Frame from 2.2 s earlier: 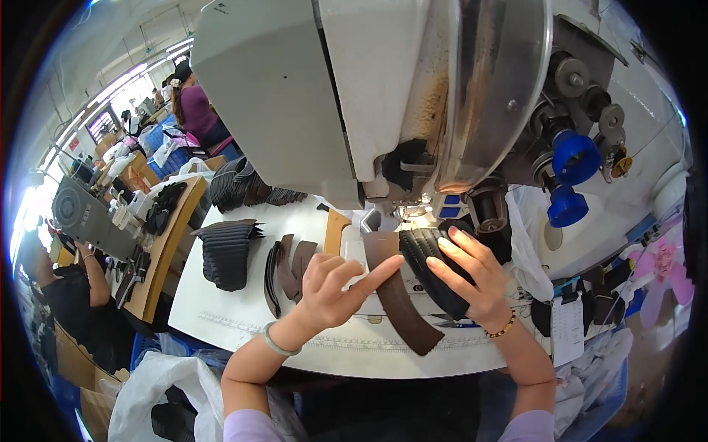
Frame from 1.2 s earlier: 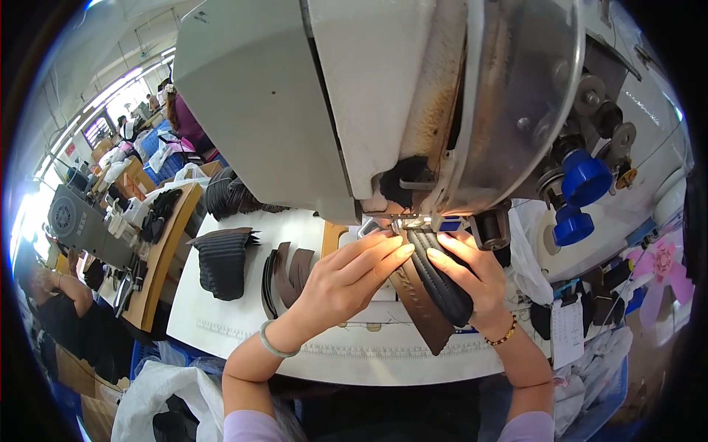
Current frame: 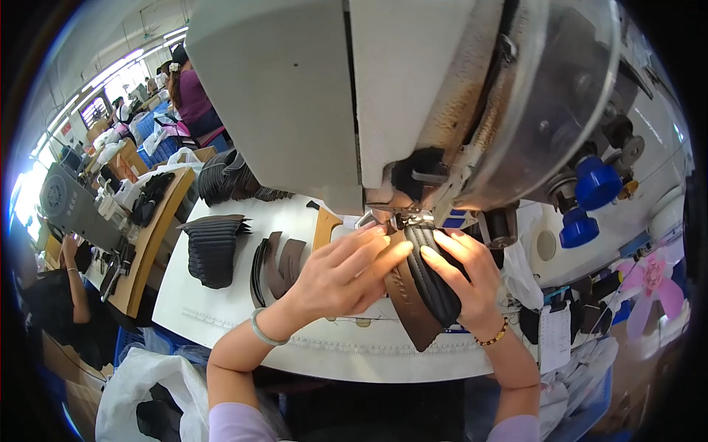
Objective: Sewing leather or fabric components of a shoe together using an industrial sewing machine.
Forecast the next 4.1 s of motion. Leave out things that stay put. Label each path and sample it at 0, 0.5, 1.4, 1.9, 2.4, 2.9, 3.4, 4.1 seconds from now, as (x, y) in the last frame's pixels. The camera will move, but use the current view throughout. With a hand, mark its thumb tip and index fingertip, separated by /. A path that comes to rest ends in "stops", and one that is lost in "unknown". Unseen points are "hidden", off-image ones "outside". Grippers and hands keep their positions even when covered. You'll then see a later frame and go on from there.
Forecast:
brown curved leather strip: (405, 296) (404, 297) (405, 275) (401, 269) (399, 256) (405, 267) (400, 267) (401, 254)
black ribbed shoe panel: (434, 278) (427, 272) (426, 262) (423, 260) (425, 255) (425, 251) (423, 250) (422, 245)
left hand: (377, 271)/(399, 249) (373, 275)/(394, 256) (386, 287)/(400, 267) (383, 294)/(399, 271) (382, 298)/(398, 279) (377, 280)/(394, 262) (369, 269)/(398, 249) (373, 278)/(399, 258)
right hand: (428, 271)/(424, 251) (424, 286)/(421, 277) (423, 277)/(420, 267) (421, 280)/(418, 270) (423, 282)/(419, 273) (422, 275)/(416, 259) (418, 264)/(411, 246) (433, 269)/(420, 258)

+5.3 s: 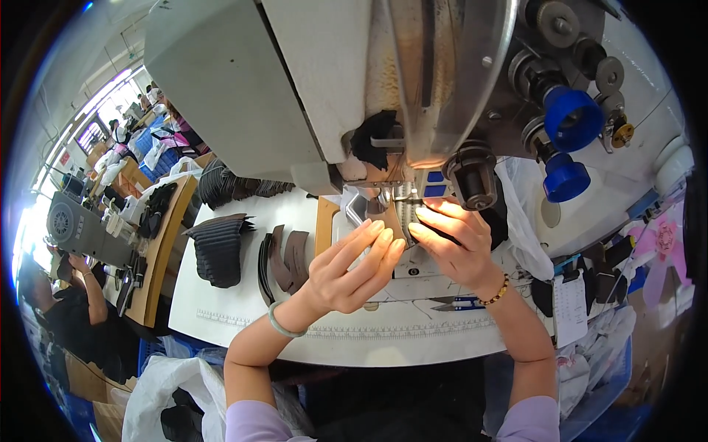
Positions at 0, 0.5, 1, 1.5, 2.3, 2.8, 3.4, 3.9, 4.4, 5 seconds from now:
brown curved leather strip: (389, 221) (386, 214) (389, 211) (387, 208) hidden hidden (444, 303) (212, 218) stops
black ribbed shoe panel: (418, 221) (430, 220) (434, 220) (438, 216) (443, 208) (450, 206) (402, 333) (224, 248) stops
brown curved leather strip: (295, 256) (295, 256) (295, 256) (295, 256) (295, 256) (295, 256) (295, 256) (295, 256) (298, 267) (356, 296)
black ribbed shoe panel: hidden hidden hidden hidden hidden hidden hidden hidden (486, 232) (425, 315)
left hand: (385, 249)/(395, 240) (390, 249)/(396, 243) (386, 244)/(395, 237) (381, 234)/(390, 227) (376, 225)/(378, 215) (375, 223)/(380, 210) (388, 339)/(384, 297) (209, 243)/(183, 236) (294, 253)/(282, 244) (364, 306)/(381, 297)
right hand: (417, 237)/(414, 230) (424, 251)/(439, 201) (428, 243)/(438, 216) (425, 233)/(444, 203) (427, 211)/(443, 183) (453, 187)/(461, 168) (427, 334)/(425, 313) (455, 267)/(454, 247) (498, 241)/(495, 222) (455, 313)/(451, 327)

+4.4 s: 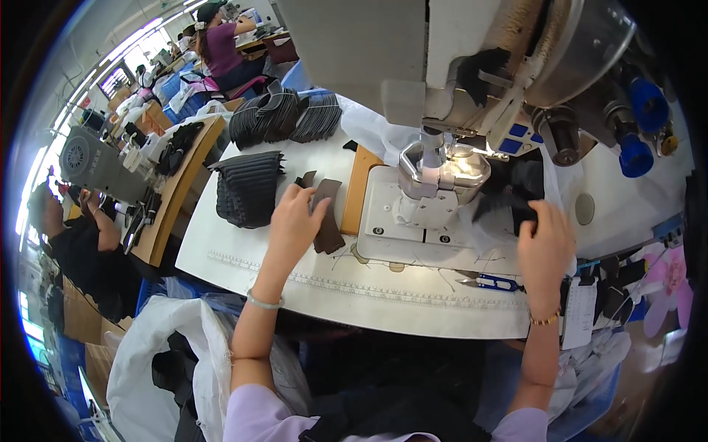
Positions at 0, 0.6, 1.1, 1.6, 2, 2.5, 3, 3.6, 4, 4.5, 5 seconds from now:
brown curved leather strip: (326, 217) (393, 251) (408, 220) (383, 199) (428, 213) (441, 238) (447, 235) (450, 231) (455, 229) (449, 235) (449, 236)
black ribbed shoe panel: (522, 215) (457, 283) (457, 224) (473, 218) (468, 217) (473, 222) (476, 223) (479, 220) (482, 220) (476, 216) (471, 210)
left hand: (324, 202)/(313, 191) (400, 262)/(418, 255) (424, 234)/(438, 226) (385, 186)/(396, 172) (405, 221)/(428, 182) (415, 211)/(442, 196) (414, 213)/(443, 188) (415, 198)/(443, 179) (418, 195)/(446, 175) (424, 209)/(445, 189) (419, 214)/(442, 188)
right hand: (532, 227)/(532, 207) (486, 287)/(481, 299) (492, 256)/(476, 244) (474, 229)/(472, 202) (475, 225)/(461, 202) (472, 223)/(463, 205) (472, 225)/(465, 205) (468, 220)/(471, 192) (468, 219)/(473, 193) (469, 224)/(465, 210) (469, 228)/(467, 215)

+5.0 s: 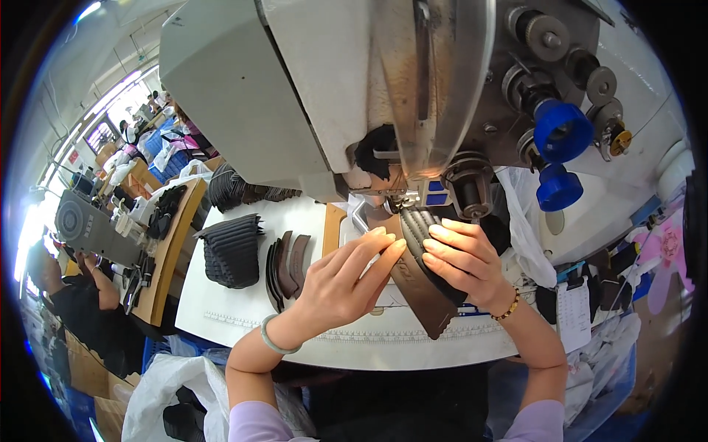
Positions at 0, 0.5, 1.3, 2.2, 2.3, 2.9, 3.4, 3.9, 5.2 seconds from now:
brown curved leather strip: (410, 281) (414, 275) (404, 260) (403, 251) (405, 251) (401, 251) (402, 248) (400, 244) (391, 225)
black ribbed shoe panel: (429, 252) (428, 246) (426, 246) (424, 237) (425, 236) (424, 236) (424, 231) stops
left hand: (380, 264)/(395, 239) (374, 270)/(395, 241) (387, 279)/(399, 252) (374, 268)/(394, 239) (374, 267)/(395, 237) (378, 256)/(395, 228) (374, 261)/(398, 242) (371, 253)/(395, 231) (390, 257)/(399, 249)
right hand: (431, 268)/(425, 258) (427, 271)/(422, 260) (424, 266)/(419, 255) (427, 260)/(418, 246) (426, 260)/(417, 247) (422, 248)/(411, 233) (426, 252)/(414, 241) (427, 243)/(414, 232) (423, 250)/(419, 238)

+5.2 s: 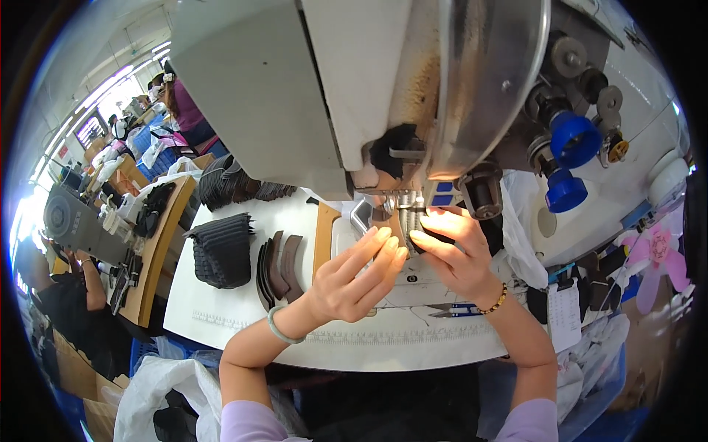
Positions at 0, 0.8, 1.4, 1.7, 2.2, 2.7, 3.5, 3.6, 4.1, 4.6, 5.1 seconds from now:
brown curved leather strip: (392, 225) (398, 222) (394, 218) hidden hidden hidden (379, 341) (389, 302) (234, 214) (228, 218) hidden
black ribbed shoe panel: (420, 228) (440, 232) (442, 228) (446, 226) (452, 219) (423, 207) (388, 351) (376, 330) (236, 248) (228, 248) hidden
pile of brown leather strips: (278, 267) (278, 267) (278, 267) (278, 267) (278, 267) (278, 267) (278, 267) (278, 267) (278, 267) (278, 267) (291, 256)
left hand: (390, 257)/(399, 250) (386, 249)/(398, 241) (388, 236)/(397, 224) (389, 243)/(397, 232) (392, 236)/(394, 224) (369, 228)/(370, 218) (372, 340)/(376, 312) (355, 337)/(352, 309) (227, 230)/(209, 231) (221, 231)/(190, 222) (292, 259)/(273, 240)
right hand: (421, 251)/(419, 240) (428, 254)/(442, 213) (422, 243)/(432, 208) (430, 233)/(437, 207) (433, 223)/(439, 210) (405, 220)/(423, 193) (398, 360)/(390, 325) (405, 347)/(402, 318) (437, 301)/(433, 280) (454, 213)/(454, 180) (474, 208)/(492, 177)

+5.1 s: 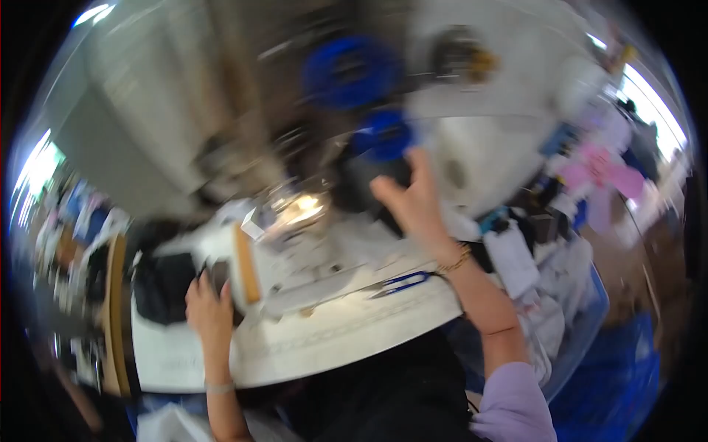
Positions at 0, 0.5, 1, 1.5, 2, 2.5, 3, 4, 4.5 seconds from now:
black ribbed shoe panel: (385, 190) (374, 269) (349, 297) (347, 299) (367, 291) (339, 302) (339, 302) (339, 302) hidden
stack of black ribbed panels with brown trim: (164, 287) (164, 287) (164, 287) (155, 292) (159, 290) (178, 279) (176, 279) (159, 273) (78, 384)
pile of brown leather strips: (220, 285) (229, 290) (247, 304) stops
left hand: (224, 287)/(202, 273) (230, 305)/(218, 281) (221, 292)/(216, 284) (209, 285)/(192, 269) (181, 276)/(138, 274) (138, 284)/(124, 296) (165, 296)/(153, 295) (209, 281)/(178, 282) (111, 354)/(81, 363)
right hand: (377, 185)/(391, 148) (384, 271)/(382, 232) (366, 317)/(330, 284) (375, 303)/(339, 277) (382, 296)/(364, 275) (330, 373)/(290, 298) (205, 236)/(210, 217) (170, 244)/(179, 237) (104, 390)/(84, 374)

